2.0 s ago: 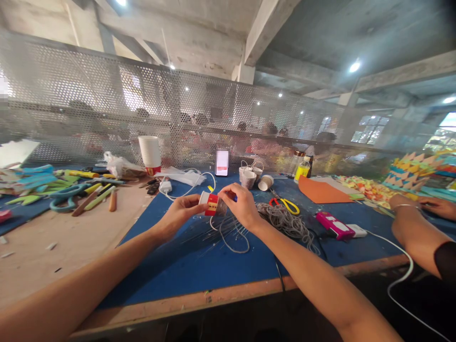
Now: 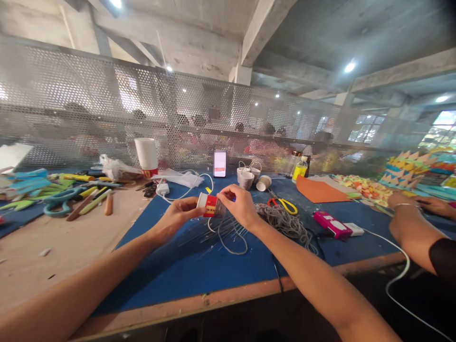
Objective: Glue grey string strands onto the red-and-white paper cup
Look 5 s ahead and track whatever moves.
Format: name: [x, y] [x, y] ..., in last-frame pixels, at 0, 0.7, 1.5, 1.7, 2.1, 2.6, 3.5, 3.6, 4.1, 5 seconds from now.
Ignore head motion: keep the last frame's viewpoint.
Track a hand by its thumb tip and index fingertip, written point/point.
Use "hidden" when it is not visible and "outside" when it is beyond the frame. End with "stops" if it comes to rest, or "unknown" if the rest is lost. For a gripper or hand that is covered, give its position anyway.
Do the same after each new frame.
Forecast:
left hand: [208, 208]/[212, 208] [209, 210]/[214, 207] [210, 209]/[213, 207] [209, 209]/[214, 207] [209, 210]/[214, 208] [209, 210]/[213, 208] [209, 209]/[212, 209] [209, 210]/[212, 210] [208, 208]/[213, 206] [199, 198]/[204, 195]
right hand: [218, 194]/[220, 198] [218, 195]/[221, 199] [220, 195]/[222, 199] [220, 195]/[223, 199] [220, 195]/[223, 199] [220, 196]/[223, 200] [220, 196]/[223, 201] [219, 196]/[223, 201] [222, 189]/[221, 198] [213, 204]/[214, 189]

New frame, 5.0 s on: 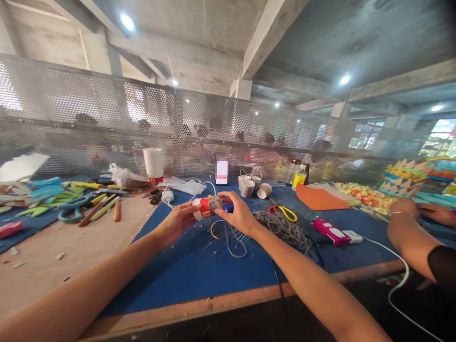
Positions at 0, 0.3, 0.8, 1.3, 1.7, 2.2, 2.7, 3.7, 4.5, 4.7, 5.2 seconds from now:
red-and-white paper cup: [207, 207] [206, 204] [203, 201] [202, 200] [200, 200] [200, 200] [199, 199] stops
blue hot glue gun: [227, 205] [227, 205] [227, 205] [227, 205] [232, 201] [225, 191] [218, 198] [219, 208] stops
left hand: [204, 204]/[208, 202] [205, 204]/[208, 202] [202, 203]/[204, 200] [200, 202]/[201, 202] [199, 200]/[200, 200] stops
right hand: [216, 211]/[218, 196] [218, 205]/[220, 203] [219, 204]/[222, 211] [237, 213]/[242, 207] [240, 202]/[240, 196] [227, 196]/[229, 196] [221, 201]/[224, 205] [219, 211]/[223, 212] stops

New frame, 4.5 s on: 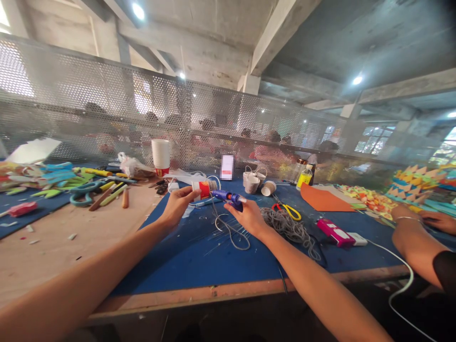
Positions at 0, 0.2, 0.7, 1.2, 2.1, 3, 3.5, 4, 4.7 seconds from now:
left hand: [203, 190]/[205, 192] [203, 190]/[205, 192] [203, 190]/[203, 194] [204, 190]/[204, 193] [205, 190]/[205, 193] [206, 192]/[207, 195] [209, 195]/[208, 197] stops

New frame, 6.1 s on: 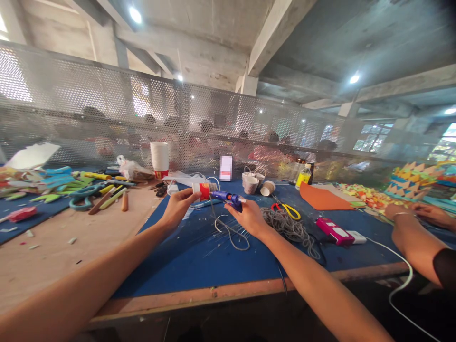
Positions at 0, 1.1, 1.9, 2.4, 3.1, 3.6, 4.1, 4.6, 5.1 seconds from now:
red-and-white paper cup: [204, 192] [204, 191] [204, 192] [205, 194] [204, 192] [205, 192] [212, 200] stops
blue hot glue gun: [230, 199] [231, 200] [242, 190] [235, 200] [229, 200] hidden hidden hidden hidden
left hand: [205, 193]/[205, 196] [203, 191]/[203, 196] [204, 191]/[203, 194] [204, 193]/[205, 193] [204, 192]/[204, 191] [206, 193]/[207, 192] [212, 200]/[212, 202] stops
right hand: [226, 206]/[230, 205] [225, 206]/[230, 205] [242, 195]/[245, 190] [240, 206]/[241, 199] [230, 197]/[226, 200] [216, 200]/[218, 202] [221, 194]/[220, 195] stops

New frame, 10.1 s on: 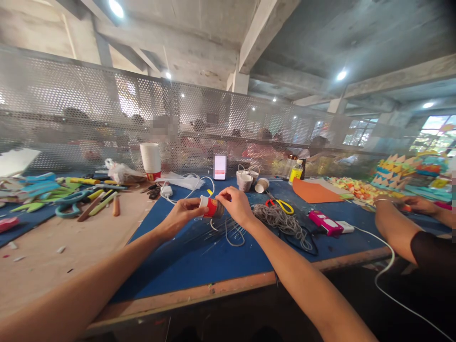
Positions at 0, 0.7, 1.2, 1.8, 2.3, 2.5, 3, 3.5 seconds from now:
red-and-white paper cup: [211, 207] [211, 209] [211, 209] [210, 199] [205, 199] [204, 201] [201, 198] [200, 198]
left hand: [210, 208]/[215, 205] [211, 209]/[216, 206] [211, 210]/[216, 207] [208, 203]/[211, 201] [202, 194]/[204, 198] [204, 197]/[206, 198] [202, 197]/[203, 196] [198, 195]/[198, 197]
right hand: [216, 195]/[218, 199] [216, 199]/[219, 202] [215, 199]/[218, 202] [223, 185]/[221, 197] [213, 196]/[215, 191] [213, 199]/[213, 190] [214, 198]/[214, 201] [233, 202]/[237, 199]

